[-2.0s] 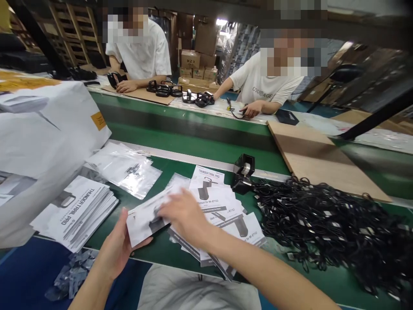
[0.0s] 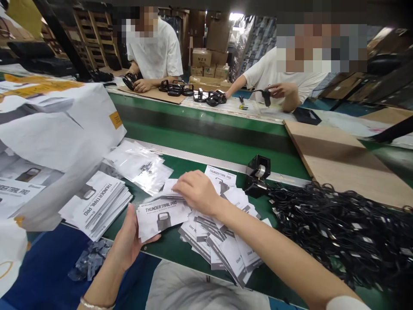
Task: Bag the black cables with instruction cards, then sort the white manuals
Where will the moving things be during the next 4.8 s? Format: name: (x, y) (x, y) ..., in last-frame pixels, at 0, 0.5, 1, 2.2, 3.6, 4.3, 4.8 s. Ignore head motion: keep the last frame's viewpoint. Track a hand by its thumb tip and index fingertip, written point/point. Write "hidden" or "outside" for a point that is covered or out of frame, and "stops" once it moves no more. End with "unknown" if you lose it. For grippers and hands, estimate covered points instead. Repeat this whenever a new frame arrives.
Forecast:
stack of folded Thunder Trail Pro manuals: (163, 217) (163, 215) (154, 219) stops
folded white manual: (170, 186) (170, 186) (169, 169) hidden hidden hidden hidden
left hand: (137, 205)/(155, 206) (151, 214)/(152, 209) (148, 221)/(145, 215) (152, 217)/(147, 213) stops
right hand: (180, 182)/(175, 186) (178, 201)/(176, 192) (181, 169)/(180, 170) (229, 198)/(228, 187) (228, 170)/(233, 172) (223, 196)/(218, 187) (270, 241)/(253, 222)

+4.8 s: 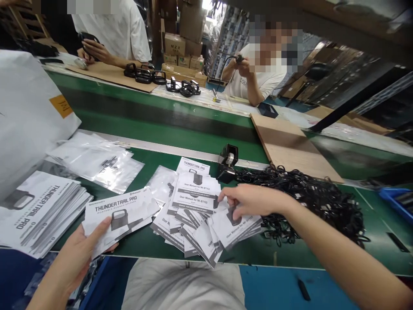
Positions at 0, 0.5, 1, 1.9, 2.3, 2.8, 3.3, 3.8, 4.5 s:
stack of folded Thunder Trail Pro manuals: (119, 218) (120, 217) (120, 217) (119, 219) (112, 222) (114, 225) (109, 227) (88, 201) (92, 213)
folded white manual: hidden hidden hidden hidden (151, 181) (150, 186) (120, 219) hidden hidden
left hand: (117, 216)/(112, 213) (117, 217)/(112, 213) (117, 215)/(113, 211) (113, 220)/(113, 215) (114, 222)/(114, 216) (107, 227)/(107, 222) (87, 221)/(106, 222) (82, 210)/(63, 197) (88, 219)/(54, 207)
right hand: (235, 219)/(221, 205) (235, 221)/(226, 212) (199, 193)/(198, 176) (190, 162)/(191, 164) (130, 235)/(134, 225) (156, 180)/(157, 172) (145, 205)/(141, 217) (119, 201)/(121, 185) (112, 209)/(123, 170)

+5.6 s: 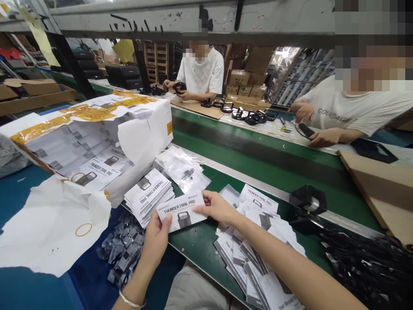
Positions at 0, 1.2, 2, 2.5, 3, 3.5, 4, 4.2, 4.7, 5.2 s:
stack of folded Thunder Trail Pro manuals: (182, 213) (219, 172) stops
bunch of folded white user manuals: hidden hidden (340, 298) (307, 303) (292, 266) (275, 244) (280, 243) (282, 242) (278, 245) (278, 247)
left hand: (169, 215)/(168, 207) (223, 173)/(220, 160) (276, 309)/(283, 304) (274, 308)/(274, 287) outside/(267, 276) (267, 303)/(262, 283) (268, 269)/(259, 241) (265, 266)/(258, 233) (258, 268)/(252, 240) (259, 266)/(252, 244)
right hand: (192, 212)/(192, 205) (244, 187)/(242, 177) (353, 291)/(346, 284) (309, 296)/(305, 283) (296, 260)/(288, 243) (280, 243)/(268, 217) (286, 237)/(279, 226) (286, 235)/(286, 232) (277, 244)/(270, 218) (285, 256)/(283, 247)

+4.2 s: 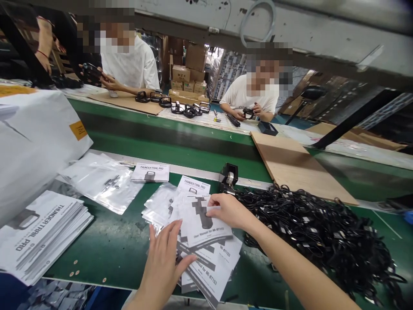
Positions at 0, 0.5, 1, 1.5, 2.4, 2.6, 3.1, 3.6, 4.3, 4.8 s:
bunch of folded white user manuals: (205, 221) (204, 225) (203, 227) (201, 223) (223, 209) (233, 213) (206, 246) (230, 262) (226, 258) (233, 251)
left hand: (191, 251)/(183, 222) (190, 255)/(183, 231) (189, 253)/(183, 235) (188, 253)/(180, 228) (189, 256)/(177, 227) (190, 255)/(178, 228) (185, 254)/(182, 227) (191, 254)/(183, 226) (194, 258)/(190, 235) (194, 256)/(193, 230)
right hand: (208, 213)/(208, 211) (203, 224)/(199, 202) (208, 232)/(206, 226) (202, 222)/(201, 206) (227, 203)/(229, 203) (240, 205)/(239, 203) (208, 244)/(210, 235) (234, 255)/(232, 244) (231, 249)/(233, 250) (233, 245)/(231, 236)

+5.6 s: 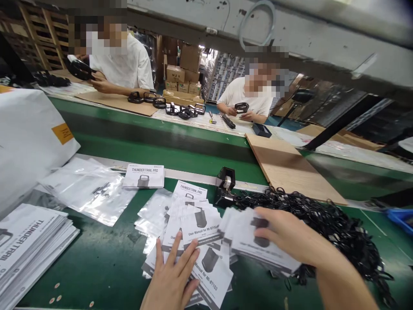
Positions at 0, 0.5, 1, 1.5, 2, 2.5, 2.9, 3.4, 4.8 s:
bunch of folded white user manuals: (259, 238) (212, 237) (212, 242) (216, 247) (217, 290) (210, 246) (209, 268) (237, 272) (220, 258)
left hand: (196, 276)/(202, 248) (197, 280)/(197, 265) (193, 279)/(196, 262) (195, 279)/(190, 246) (182, 273)/(196, 246) (195, 274)/(182, 239) (194, 273)/(176, 238) (188, 269)/(177, 237) (182, 270)/(181, 234)
right hand: (256, 230)/(252, 229) (207, 237)/(205, 221) (212, 237)/(210, 214) (222, 235)/(222, 230) (221, 277)/(224, 269) (210, 232)/(211, 222) (217, 254)/(219, 254) (244, 268)/(244, 273) (218, 253)/(203, 225)

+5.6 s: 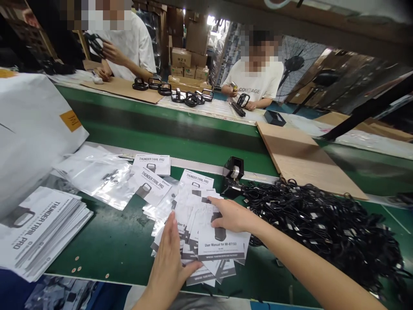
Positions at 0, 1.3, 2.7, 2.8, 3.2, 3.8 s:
bunch of folded white user manuals: (219, 232) (201, 225) (187, 196) (193, 204) (204, 221) (203, 228)
left hand: (192, 252)/(175, 219) (193, 226)/(193, 216) (171, 203)/(167, 195) (175, 206)/(176, 197) (195, 225)/(187, 218) (196, 230)/(179, 204)
right hand: (213, 225)/(208, 197) (223, 226)/(218, 213) (240, 214)/(239, 222) (216, 218)/(217, 233) (226, 227)/(236, 200) (236, 228)/(228, 214)

